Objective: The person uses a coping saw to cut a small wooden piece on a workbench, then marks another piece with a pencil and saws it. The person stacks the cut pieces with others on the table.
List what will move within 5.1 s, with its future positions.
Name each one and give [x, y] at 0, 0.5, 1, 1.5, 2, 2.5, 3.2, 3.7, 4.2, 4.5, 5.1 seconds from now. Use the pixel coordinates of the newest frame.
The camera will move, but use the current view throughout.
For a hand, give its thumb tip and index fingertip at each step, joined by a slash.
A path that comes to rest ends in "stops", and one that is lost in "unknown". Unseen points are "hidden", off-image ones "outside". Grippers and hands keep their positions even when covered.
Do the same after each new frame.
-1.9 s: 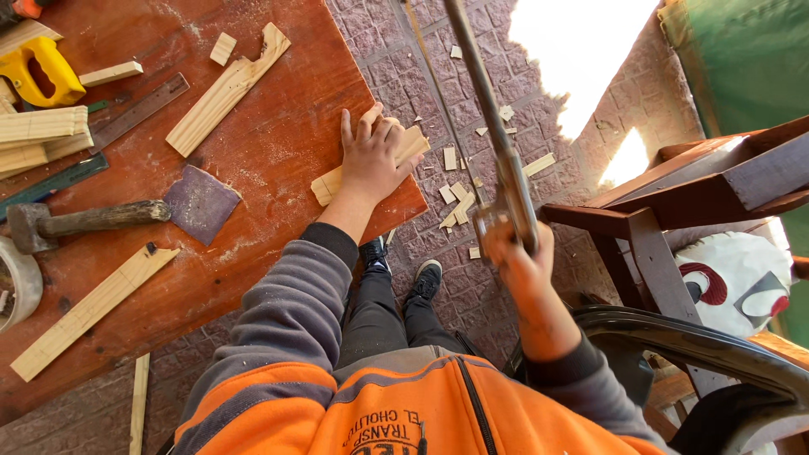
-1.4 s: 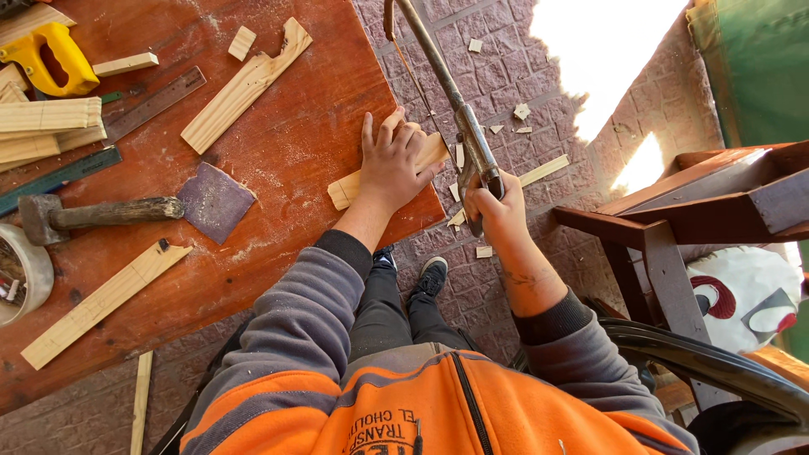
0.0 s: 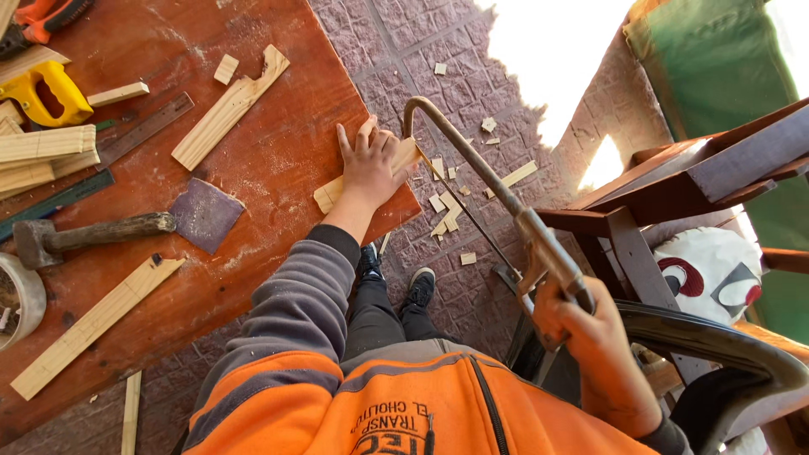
metal-framed hacksaw: [499, 202] [489, 138] [498, 129] [480, 146] [414, 82] [409, 104] [478, 209] [446, 185] [444, 136] [426, 118] [455, 167]
left hand: [415, 168]/[393, 148] [417, 166]/[395, 148] [415, 164]/[396, 144] [413, 164]/[394, 145] [412, 163]/[396, 143] [417, 169]/[397, 145] [415, 163]/[396, 143] [424, 176]/[408, 155] stops
right hand: [546, 312]/[557, 328] [509, 207]/[537, 228] [527, 215]/[550, 238] [489, 263]/[497, 271] [435, 142]/[440, 144] [431, 167]/[432, 170] [519, 322]/[521, 329] [479, 262]/[479, 268] [463, 220]/[466, 229] [446, 196]/[449, 200] [476, 267]/[480, 274]

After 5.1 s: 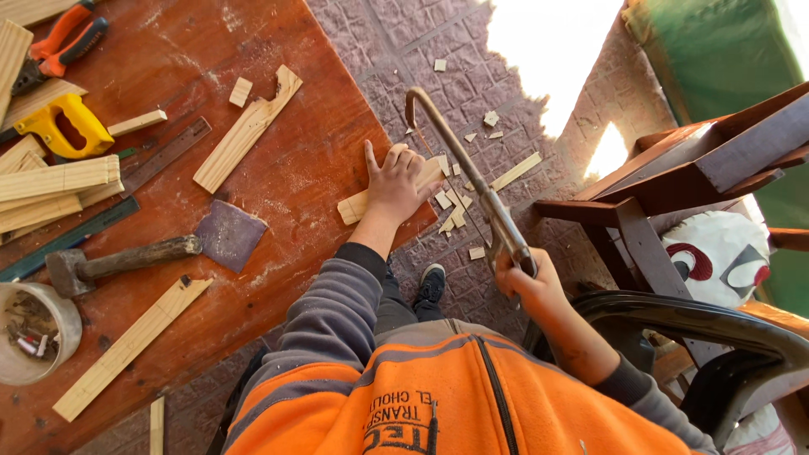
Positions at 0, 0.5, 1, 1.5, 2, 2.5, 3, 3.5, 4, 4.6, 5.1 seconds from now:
metal-framed hacksaw: [473, 182] [433, 170] [464, 145] [491, 135] [475, 149] [479, 145] [459, 143] [435, 140] [432, 145] [432, 133] [458, 184]
short flat wooden slat: [392, 190] [388, 196] [391, 191] [416, 185] [408, 189] [397, 142] [366, 187] [386, 184] stops
left hand: [439, 186]/[419, 165] [438, 190]/[421, 171] [433, 196]/[421, 169] [436, 153]/[438, 141] [416, 157]/[411, 127] [365, 143]/[357, 137] [386, 198]/[378, 174] [410, 189]/[399, 159] [416, 184]/[405, 160] stops
right hand: [497, 278]/[502, 284] [455, 234]/[459, 241] [480, 222]/[483, 227] [498, 227]/[501, 232] [484, 231]/[485, 234] [482, 228]/[483, 230] [471, 244]/[476, 254] [458, 244]/[468, 255] [457, 247]/[469, 254] [464, 216]/[467, 223] [497, 292]/[502, 300]

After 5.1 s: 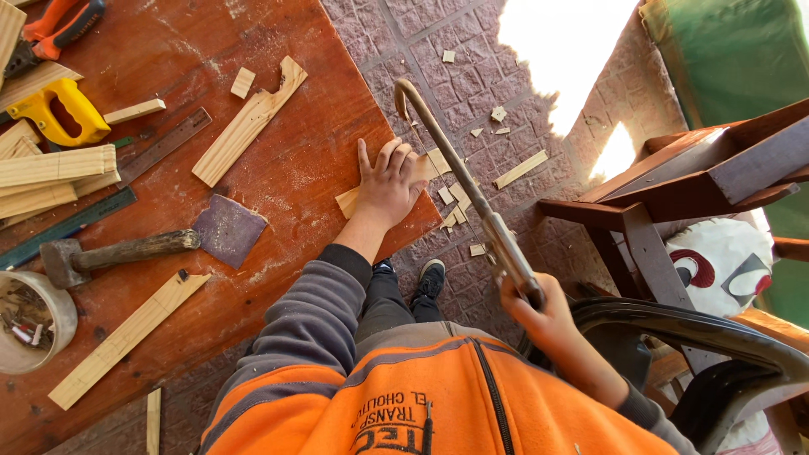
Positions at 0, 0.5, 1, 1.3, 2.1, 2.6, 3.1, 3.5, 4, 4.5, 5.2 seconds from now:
metal-framed hacksaw: [468, 190] [455, 123] [429, 112] [421, 108] [417, 104] [416, 107] [429, 114] [436, 128] [442, 126] [457, 165] [473, 153]
right hand: [503, 303]/[508, 312] [473, 228]/[480, 239] [446, 204]/[454, 211] [441, 197]/[447, 204] [438, 187]/[444, 194] [446, 186]/[450, 193] [446, 204]/[450, 215] [443, 209]/[446, 222] [444, 208]/[452, 220] [468, 269]/[474, 278] [483, 267]/[490, 279]

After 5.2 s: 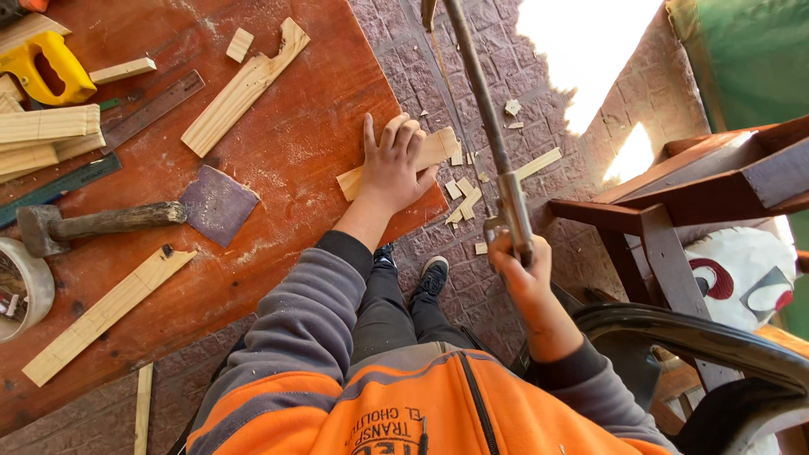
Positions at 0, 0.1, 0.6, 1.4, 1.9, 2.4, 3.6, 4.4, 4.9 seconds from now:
metal-framed hacksaw: [488, 129] [476, 122] [451, 110] [457, 116] [462, 128] [468, 138] [456, 119] [461, 129] [474, 189]
right hand: [492, 257]/[499, 271] [481, 244]/[487, 258] [465, 220]/[477, 230] [465, 214]/[475, 222] [467, 213]/[475, 221] [472, 219]/[473, 228] [466, 210]/[466, 221] [464, 214]/[466, 223] [492, 318]/[502, 327]

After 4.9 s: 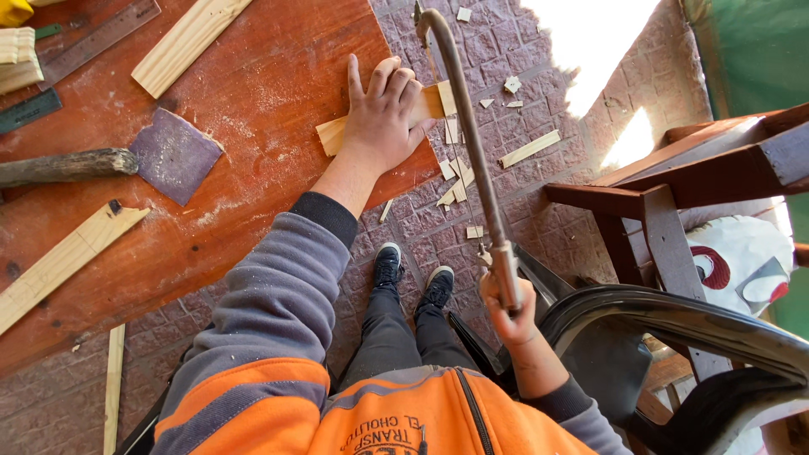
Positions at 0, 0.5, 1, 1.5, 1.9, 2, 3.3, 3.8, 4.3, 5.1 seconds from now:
metal-framed hacksaw: [471, 149] [481, 134] [495, 130] [484, 46] [454, 9] [439, 10] [486, 93] [511, 171] [517, 74] [451, 4]
short flat wooden slat: [387, 119] [386, 116] [387, 116] [399, 128] [398, 123] [394, 122] [402, 128] [385, 146] [390, 141] [391, 141]
left hand: [435, 122]/[416, 86] [431, 115]/[412, 78] [431, 114]/[410, 82] [442, 135]/[425, 100] [442, 126]/[429, 92] [444, 127]/[430, 91] [448, 137]/[428, 103] [431, 148]/[412, 106] [434, 144]/[419, 108] [432, 144]/[418, 108]
right hand: [486, 295]/[497, 306] [507, 280]/[520, 291] [533, 270]/[541, 283] [519, 161]/[523, 179] [476, 122]/[481, 134] [463, 115]/[468, 124] [493, 241]/[501, 253] [571, 296]/[573, 276] [581, 162]/[603, 92] [482, 79]/[497, 62]

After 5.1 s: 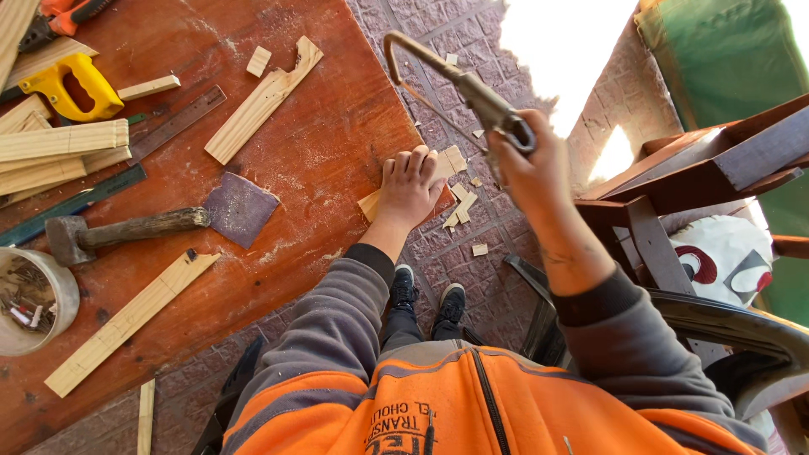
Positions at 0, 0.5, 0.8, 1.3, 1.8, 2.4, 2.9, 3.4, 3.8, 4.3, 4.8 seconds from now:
metal-framed hacksaw: [461, 94] [434, 102] [432, 102] [435, 103] [440, 110] [475, 169] [532, 227] [549, 167] [480, 123] [452, 114] [446, 119]
right hand: [488, 142]/[497, 129] [455, 139]/[456, 128] [455, 142]/[457, 129] [458, 146]/[460, 136] [469, 174]/[477, 151] [512, 257]/[511, 240] [573, 313]/[579, 280] [585, 219]/[590, 175] [503, 155]/[508, 117] [476, 164]/[487, 139] [460, 199]/[479, 160]

